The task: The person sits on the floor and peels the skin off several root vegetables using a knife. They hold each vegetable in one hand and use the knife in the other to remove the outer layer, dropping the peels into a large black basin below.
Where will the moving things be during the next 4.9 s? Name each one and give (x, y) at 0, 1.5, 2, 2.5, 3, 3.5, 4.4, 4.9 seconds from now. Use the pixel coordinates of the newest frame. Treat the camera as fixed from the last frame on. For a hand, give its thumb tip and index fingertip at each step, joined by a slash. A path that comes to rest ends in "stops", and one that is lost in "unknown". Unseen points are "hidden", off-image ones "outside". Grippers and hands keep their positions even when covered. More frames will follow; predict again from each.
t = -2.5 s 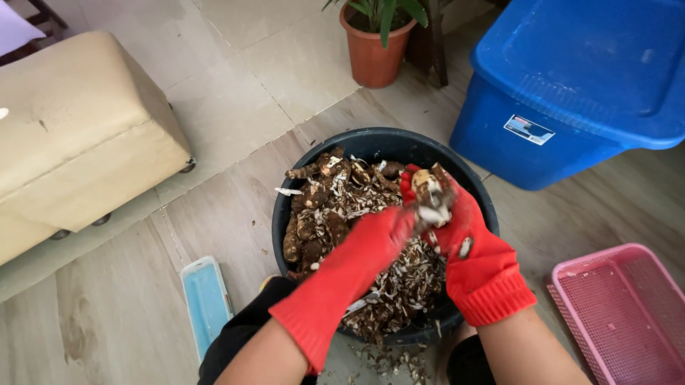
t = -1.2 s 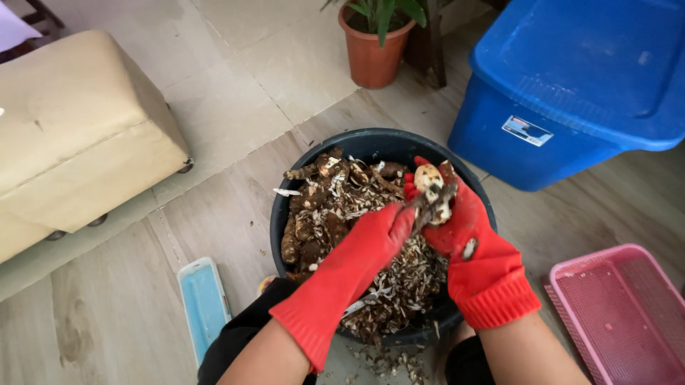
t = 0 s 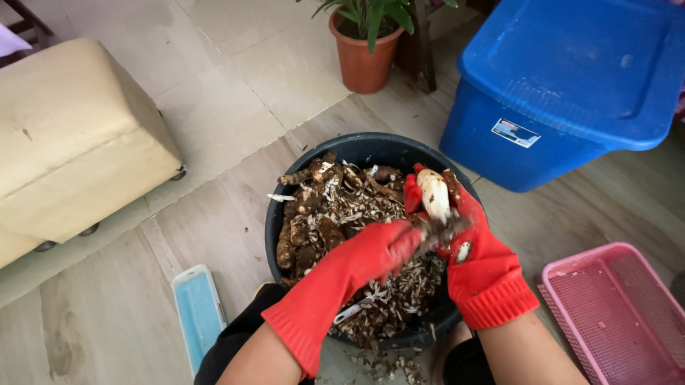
metal peeler knife with yellow handle: (441, 233) (349, 180) (419, 234) (425, 251) (412, 208) (427, 222) (435, 237) (330, 231)
white, mostly peeled taro root: (435, 199) (406, 222) (410, 216) (423, 221) (423, 223) (422, 219) (401, 176) (401, 176)
left hand: (413, 230)/(413, 238) (353, 207)/(347, 201) (399, 248)/(391, 243) (407, 260)/(398, 249) (405, 225)/(400, 232) (411, 237)/(403, 237) (420, 244)/(416, 253) (337, 242)/(317, 234)
right hand: (447, 167)/(420, 163) (412, 205)/(398, 211) (417, 207)/(400, 205) (434, 213)/(410, 210) (409, 217)/(412, 206) (432, 210)/(422, 191) (447, 197)/(431, 188) (388, 238)/(402, 219)

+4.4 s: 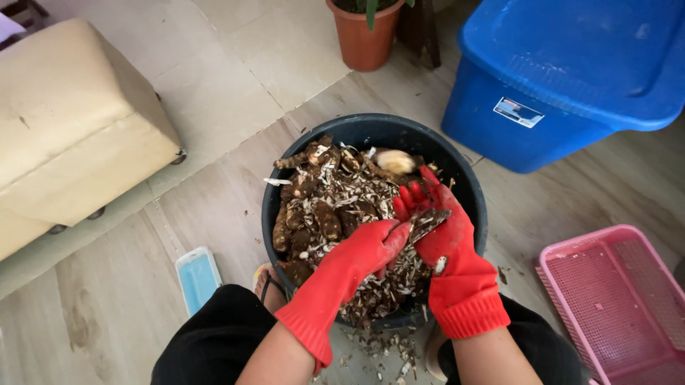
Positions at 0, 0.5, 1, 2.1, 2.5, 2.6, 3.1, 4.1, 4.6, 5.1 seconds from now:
metal peeler knife with yellow handle: (425, 224) (325, 215) (341, 246) (390, 192) (398, 208) (400, 205) (403, 203) (387, 198) (387, 197) (380, 185)
white, mostly peeled taro root: (395, 161) (395, 161) (360, 173) (378, 210) (379, 213) (380, 212) (389, 206) (386, 217) (385, 204) (393, 199)
left hand: (409, 231)/(407, 239) (331, 227)/(313, 218) (339, 253)/(329, 261) (375, 219)/(379, 186) (382, 231)/(383, 193) (386, 226)/(384, 189) (387, 224)/(385, 184) (380, 219)/(387, 180) (384, 223)/(383, 184) (370, 209)/(375, 188)
right hand: (440, 183)/(426, 173) (385, 223)/(399, 203) (367, 190)/(366, 170) (373, 221)/(382, 167) (381, 237)/(388, 173) (382, 235)/(387, 174) (391, 230)/(392, 172) (382, 245)/(386, 191) (391, 225)/(409, 162) (387, 215)/(416, 160)

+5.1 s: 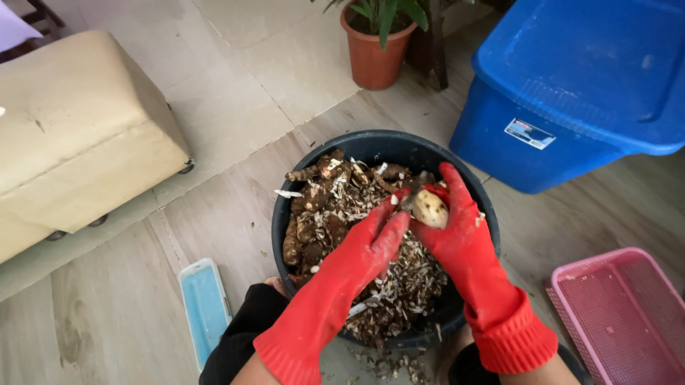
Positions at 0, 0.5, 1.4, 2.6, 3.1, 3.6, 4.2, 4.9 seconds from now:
metal peeler knife with yellow handle: (412, 196) (428, 204) (438, 229) (432, 227) (430, 228) (432, 224) (438, 229) (434, 226)
left hand: (404, 219)/(403, 199) (427, 230)/(421, 187) (433, 253)/(420, 201) (425, 251)/(415, 199) (425, 251)/(415, 198) (426, 251)/(414, 200) (432, 256)/(417, 204) (424, 245)/(410, 195)
right hand: (412, 228)/(441, 172) (449, 197)/(424, 188) (450, 195)/(436, 178) (432, 256)/(423, 183) (428, 252)/(421, 188) (416, 242)/(437, 179) (420, 246)/(424, 183) (413, 240)/(449, 169)

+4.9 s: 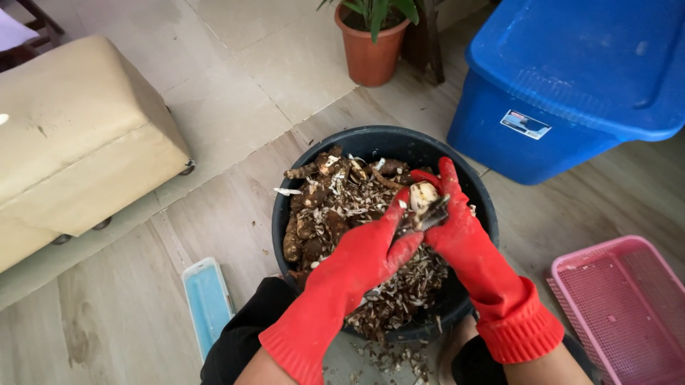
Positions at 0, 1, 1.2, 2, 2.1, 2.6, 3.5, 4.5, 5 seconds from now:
metal peeler knife with yellow handle: (428, 217) (413, 201) (415, 204) (423, 198) (430, 211) (435, 226) (447, 242) (438, 229) (428, 214)
white, mostly peeled taro root: (424, 201) (426, 209) (425, 209) (437, 220) (443, 208) (447, 210) (450, 205) (442, 198) (431, 206)
left hand: (419, 235)/(405, 188) (413, 231)/(407, 201) (411, 226)/(407, 194) (429, 222)/(407, 185) (430, 233)/(413, 190) (431, 241)/(413, 192) (442, 265)/(436, 210) (436, 244)/(414, 196) (421, 228)/(405, 193)
right hand: (409, 232)/(443, 162) (422, 224)/(450, 160) (422, 224)/(449, 157) (444, 180)/(430, 168) (452, 179)/(434, 166) (455, 177)/(431, 171) (457, 179)/(431, 164) (458, 174)/(439, 163) (446, 179)/(423, 167)

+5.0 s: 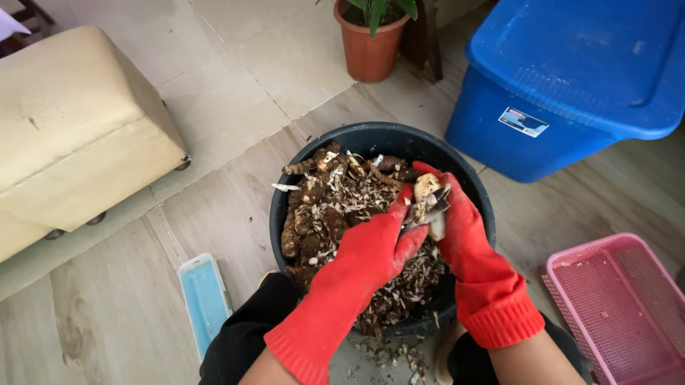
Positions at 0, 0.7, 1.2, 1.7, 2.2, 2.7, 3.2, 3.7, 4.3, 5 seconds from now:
metal peeler knife with yellow handle: (427, 211) (425, 207) (421, 204) (418, 200) (381, 196) (364, 207) (363, 168) (358, 158) (376, 174) (419, 219)
white, mostly peeled taro root: (430, 202) (422, 202) (418, 198) (422, 204) (546, 278) outside hidden hidden hidden hidden
brown unpeeled taro root: hidden hidden hidden hidden hidden hidden hidden hidden (407, 211) (419, 202)
left hand: (420, 225)/(405, 189) (418, 223)/(400, 186) (419, 221)/(401, 187) (417, 220)/(411, 193) (385, 213)/(388, 186) (372, 221)/(354, 193) (365, 185)/(355, 173) (358, 179)/(343, 146) (378, 197)/(363, 169) (415, 244)/(406, 189)
right hand: (446, 176)/(423, 164) (398, 223)/(397, 203) (406, 217)/(411, 169) (402, 219)/(412, 165) (544, 258)/(542, 243) outside (421, 211)/(423, 196) (375, 216)/(380, 200) (380, 223)/(394, 203) (392, 204)/(398, 186)

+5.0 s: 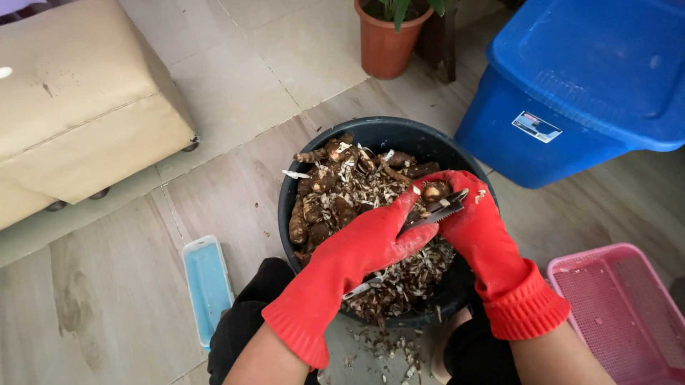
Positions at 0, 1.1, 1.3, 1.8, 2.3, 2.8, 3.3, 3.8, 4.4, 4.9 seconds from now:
metal peeler knife with yellow handle: (439, 209) (443, 201) (444, 197) (449, 207) (455, 199) (468, 207) (465, 201) (428, 161) (462, 197) (463, 200)
brown unpeeled taro root: (433, 196) (430, 196) (429, 196) (432, 202) (455, 187) (457, 191) (450, 192) (447, 193) (448, 186) (452, 190)
left hand: (436, 232)/(426, 179) (432, 229)/(423, 185) (436, 221)/(426, 186) (440, 238)/(427, 187) (460, 215)/(439, 174) (467, 228)/(439, 171) (464, 224)/(435, 170) (431, 181)/(426, 184) (456, 221)/(431, 170) (457, 223)/(439, 172)
right hand: (406, 196)/(413, 178) (415, 217)/(417, 183) (409, 216)/(411, 183) (418, 206)/(420, 176) (491, 163)/(461, 168) (480, 165)/(450, 167) (482, 173)/(451, 177) (467, 173)/(455, 182) (472, 174)/(442, 182) (465, 169)/(447, 178)

